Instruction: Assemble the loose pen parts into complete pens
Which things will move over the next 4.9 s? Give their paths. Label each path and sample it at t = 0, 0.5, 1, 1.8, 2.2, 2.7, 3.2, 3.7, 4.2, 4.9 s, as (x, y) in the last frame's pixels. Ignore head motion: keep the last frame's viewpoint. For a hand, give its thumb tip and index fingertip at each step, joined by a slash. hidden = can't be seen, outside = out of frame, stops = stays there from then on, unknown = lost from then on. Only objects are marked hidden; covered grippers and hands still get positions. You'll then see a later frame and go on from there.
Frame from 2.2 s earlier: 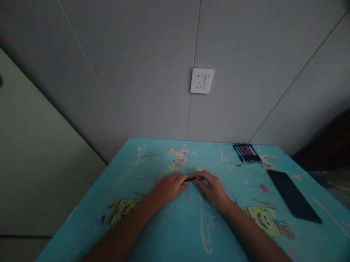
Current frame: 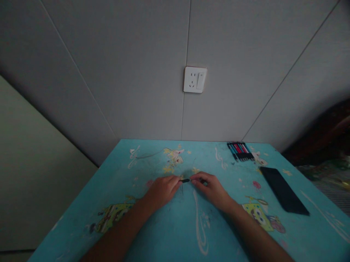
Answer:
pink pen with black grip: (183, 181) (184, 185) (185, 185) (184, 181) (184, 178) (184, 179) (183, 179) (179, 175) (174, 185) (172, 185)
left hand: (180, 183)/(179, 185) (182, 188)/(183, 185) (182, 188)/(184, 184) (180, 185)/(185, 177) (180, 182)/(183, 178) (177, 181)/(182, 176) (178, 181)/(182, 173) (171, 170)/(169, 163) (167, 176)/(172, 168) (158, 168)/(161, 179)
right hand: (194, 182)/(191, 180) (191, 184)/(191, 188) (192, 186)/(193, 197) (194, 182)/(194, 185) (196, 181)/(194, 183) (194, 185)/(190, 181) (196, 179)/(195, 189) (189, 186)/(190, 187) (187, 193)/(185, 206) (183, 196)/(180, 192)

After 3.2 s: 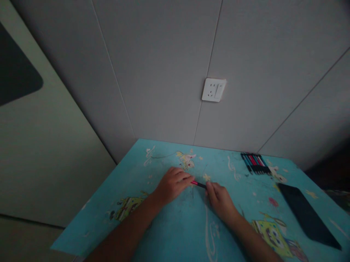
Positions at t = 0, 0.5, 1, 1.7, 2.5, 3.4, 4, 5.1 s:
pink pen with black grip: (195, 183) (192, 178) (188, 187) (185, 187) (179, 178) (186, 178) (202, 176) (212, 177)
small silver pen tip: hidden hidden hidden hidden (193, 188) (209, 180) (219, 175) hidden
left hand: (191, 184)/(196, 177) (185, 172)/(183, 166) (182, 177)/(187, 170) (174, 169)/(176, 179) (169, 166)/(169, 174) (171, 165)/(181, 170) (192, 179)/(194, 177) (190, 177)/(194, 179)
right hand: (209, 185)/(207, 195) (201, 191)/(201, 192) (199, 197)/(195, 210) (194, 200)/(191, 196) (196, 203)/(192, 199) (200, 192)/(198, 196) (222, 177)/(217, 176) (211, 179)/(208, 179)

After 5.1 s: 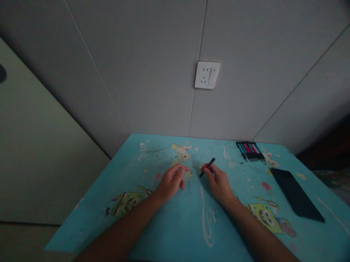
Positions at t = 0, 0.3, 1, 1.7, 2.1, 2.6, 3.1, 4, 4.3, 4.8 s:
pink pen with black grip: (207, 167) (205, 168) (208, 165) (212, 162) (248, 150) stops
left hand: (184, 168)/(189, 170) (185, 169)/(190, 172) (190, 174)/(192, 180) (192, 180)/(195, 181) (195, 183)/(195, 188) (194, 184)/(195, 189) (192, 185)/(193, 188) (190, 185)/(191, 186) (191, 185)/(192, 186) (192, 183)/(193, 187)

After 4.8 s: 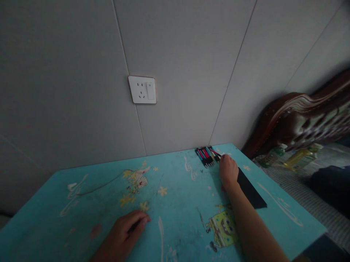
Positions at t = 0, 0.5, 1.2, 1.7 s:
pink pen barrel with black grip: (215, 154) (159, 197) (149, 202) (147, 202)
small silver pen tip: (202, 171) (202, 171) (186, 183) (170, 196)
left hand: (146, 221)/(150, 224) (141, 212)/(143, 196) (137, 207)/(143, 200) (136, 209)/(142, 200)
right hand: (223, 158)/(223, 159) (178, 188)/(176, 188) (201, 172)/(201, 170) (174, 198)/(172, 194)

